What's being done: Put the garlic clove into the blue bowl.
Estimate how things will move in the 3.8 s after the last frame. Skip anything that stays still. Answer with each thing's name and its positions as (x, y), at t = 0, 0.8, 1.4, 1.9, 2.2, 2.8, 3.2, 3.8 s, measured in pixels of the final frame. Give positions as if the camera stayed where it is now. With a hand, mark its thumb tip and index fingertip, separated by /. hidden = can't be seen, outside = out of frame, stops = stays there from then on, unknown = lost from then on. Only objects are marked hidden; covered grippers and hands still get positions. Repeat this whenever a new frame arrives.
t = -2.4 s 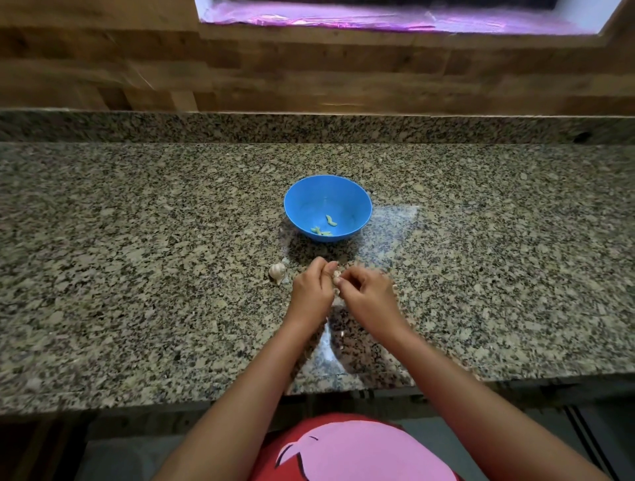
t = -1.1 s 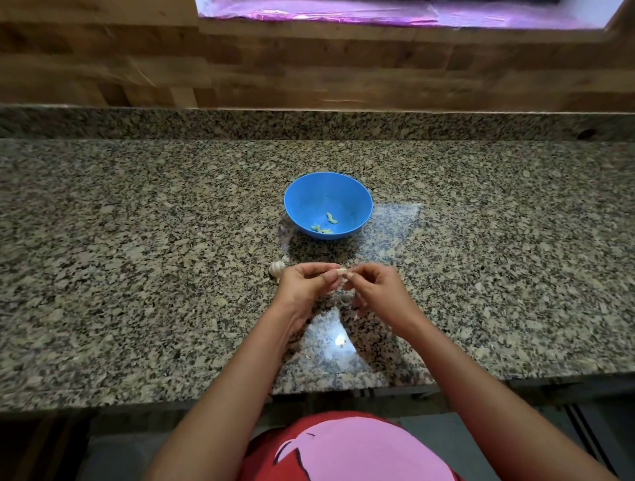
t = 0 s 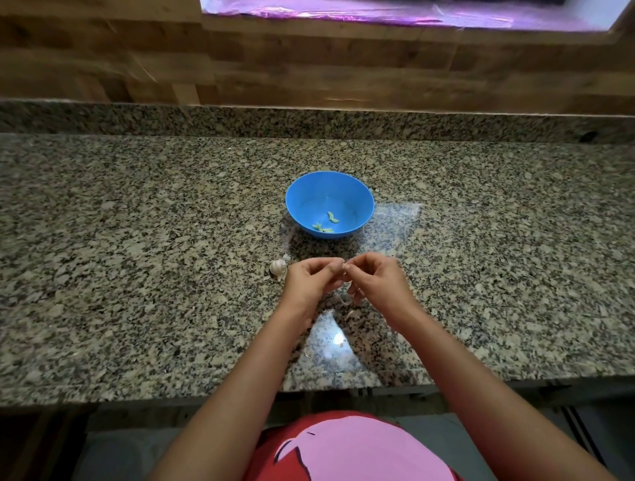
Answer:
garlic clove: (344, 267) (333, 266) (345, 267) (345, 268) (348, 268) (357, 270) (364, 258) (363, 258)
left hand: (340, 262)/(344, 262) (328, 263)/(333, 263) (343, 267)/(343, 271) (346, 267)/(345, 270) (345, 267)/(343, 270) (330, 280)/(332, 277) (326, 275)/(332, 268) (336, 294)/(321, 264)
right hand: (344, 265)/(344, 272) (338, 270)/(337, 267) (344, 269)/(344, 269) (349, 269)/(347, 267) (349, 268)/(348, 265) (358, 271)/(356, 267) (365, 260)/(362, 254) (346, 297)/(339, 293)

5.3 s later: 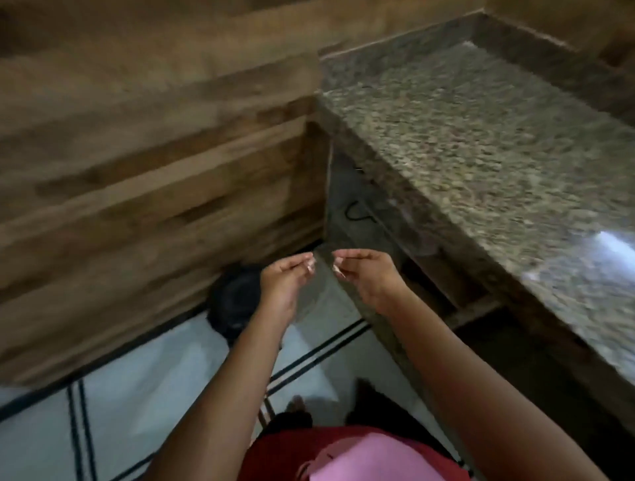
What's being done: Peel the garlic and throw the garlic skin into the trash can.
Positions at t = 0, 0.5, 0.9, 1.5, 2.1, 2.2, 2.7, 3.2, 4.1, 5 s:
garlic skin pieces: (323, 266) (208, 267) (221, 261) hidden hidden hidden hidden hidden hidden hidden
left hand: (314, 264)/(314, 257) (213, 283)/(215, 276) (213, 277)/(220, 275) (253, 231)/(259, 230) outside outside outside outside outside outside
right hand: (335, 263)/(332, 258) (239, 258)/(230, 258) (246, 259)/(239, 254) (281, 230)/(277, 226) outside outside outside outside outside outside

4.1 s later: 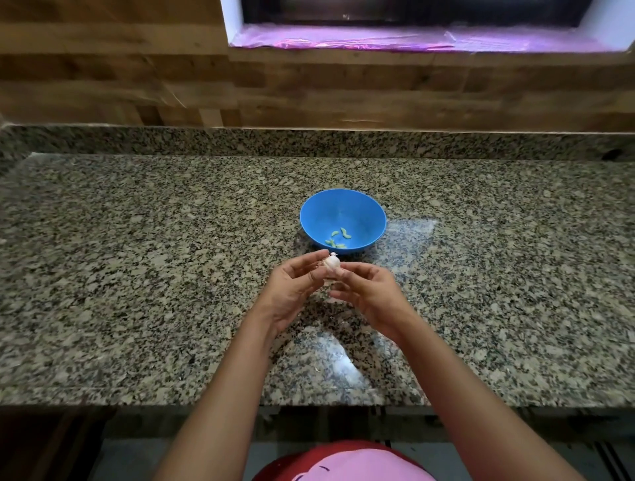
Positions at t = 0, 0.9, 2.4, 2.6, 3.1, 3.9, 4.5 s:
garlic bulb: (331, 263) (323, 284) stops
garlic clove: hidden hidden (344, 305) (351, 303) (354, 307) (355, 305) (363, 291)
left hand: (327, 273)/(331, 255) (311, 286)/(308, 281) (345, 304)/(349, 309) (348, 298)/(351, 312) (349, 291)/(358, 309) (350, 290)/(357, 310) (368, 291)/(365, 298)
right hand: (335, 274)/(328, 268) (318, 286)/(324, 278) (350, 308)/(345, 310) (352, 307)/(349, 314) (352, 307)/(355, 318) (363, 309)/(360, 314) (364, 292)/(363, 292)

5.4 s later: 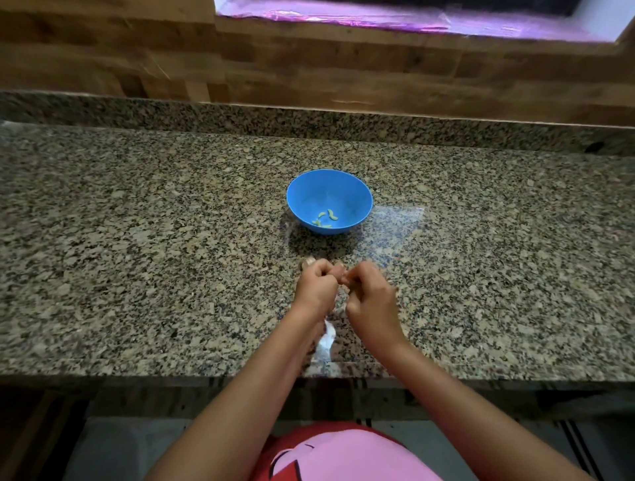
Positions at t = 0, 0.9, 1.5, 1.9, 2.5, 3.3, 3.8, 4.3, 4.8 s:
garlic clove: (343, 278) (347, 277) (356, 278) (350, 282) (347, 280) (349, 277) (353, 277) (356, 269) (355, 267)
garlic skin pieces: hidden hidden hidden hidden hidden hidden (366, 279) (380, 276) (378, 291)
left hand: (338, 267)/(337, 279) (334, 266)/(337, 272) (348, 275)/(345, 281) (343, 288)/(345, 281) (349, 280)/(348, 278) (345, 272)/(344, 271) (353, 274)/(352, 271) (361, 271)/(351, 259) (371, 290)/(345, 262)
right hand: (357, 291)/(350, 287) (347, 274)/(348, 280) (357, 281)/(353, 283) (355, 283)/(355, 280) (354, 283)/(350, 279) (351, 284)/(348, 277) (373, 284)/(366, 277) (382, 275)/(376, 273) (385, 285)/(380, 278)

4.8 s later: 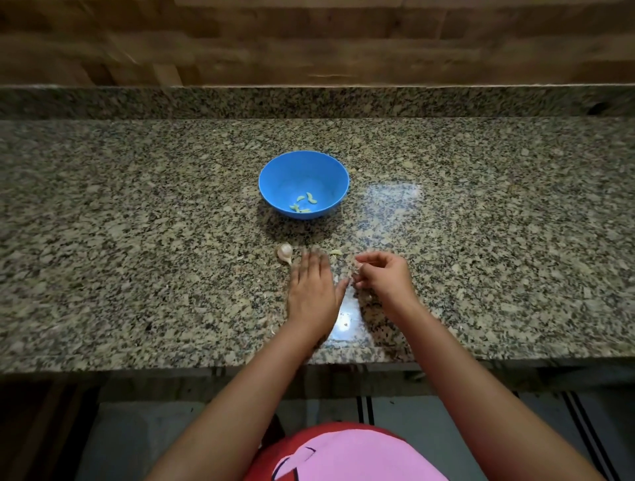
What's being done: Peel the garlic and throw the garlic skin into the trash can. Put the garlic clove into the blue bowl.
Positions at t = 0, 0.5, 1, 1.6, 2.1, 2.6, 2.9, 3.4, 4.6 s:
garlic clove: (335, 252) (335, 252) (335, 252) hidden hidden hidden hidden hidden (310, 196)
garlic skin pieces: (354, 275) (345, 289) (81, 448) outside outside hidden hidden hidden hidden
left hand: (346, 275)/(321, 246) (330, 295)/(335, 291) (72, 451)/(57, 446) outside outside outside outside (74, 276)/(80, 277) (290, 245)/(280, 232)
right hand: (361, 269)/(355, 262) (356, 286)/(350, 281) (101, 432)/(83, 436) outside outside outside outside (122, 265)/(108, 266) (308, 192)/(312, 182)

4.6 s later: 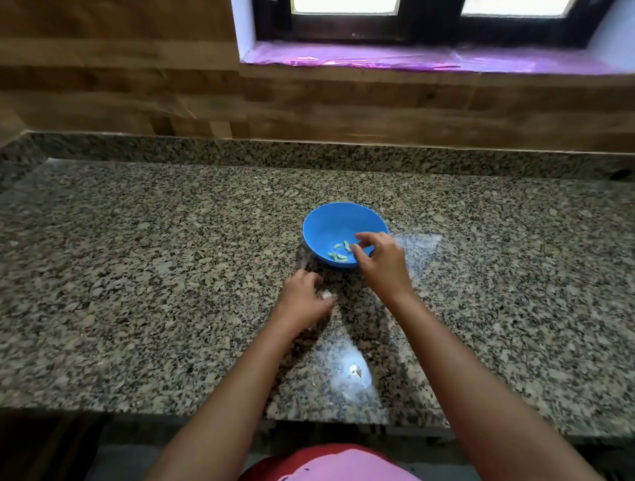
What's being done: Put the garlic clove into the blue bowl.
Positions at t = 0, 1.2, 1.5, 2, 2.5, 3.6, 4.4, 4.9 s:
garlic bulb: (324, 295) (330, 290) (327, 290) (312, 295) (311, 295) (306, 290) (281, 287) (281, 287)
garlic clove: hidden hidden hidden hidden (330, 292) (322, 295) (315, 302) (318, 302)
left hand: (331, 293)/(320, 279) (326, 281)/(331, 279) (325, 278)/(329, 277) (307, 283)/(314, 282) (304, 279)/(309, 280) (305, 279)/(307, 280) (322, 301)/(319, 290) (322, 306)/(316, 296)
right hand: (353, 243)/(356, 234) (322, 288)/(326, 284) (322, 288)/(328, 289) (305, 291)/(311, 291) (325, 294)/(321, 287) (319, 295)/(318, 293) (315, 300)/(315, 297) (314, 305)/(316, 301)

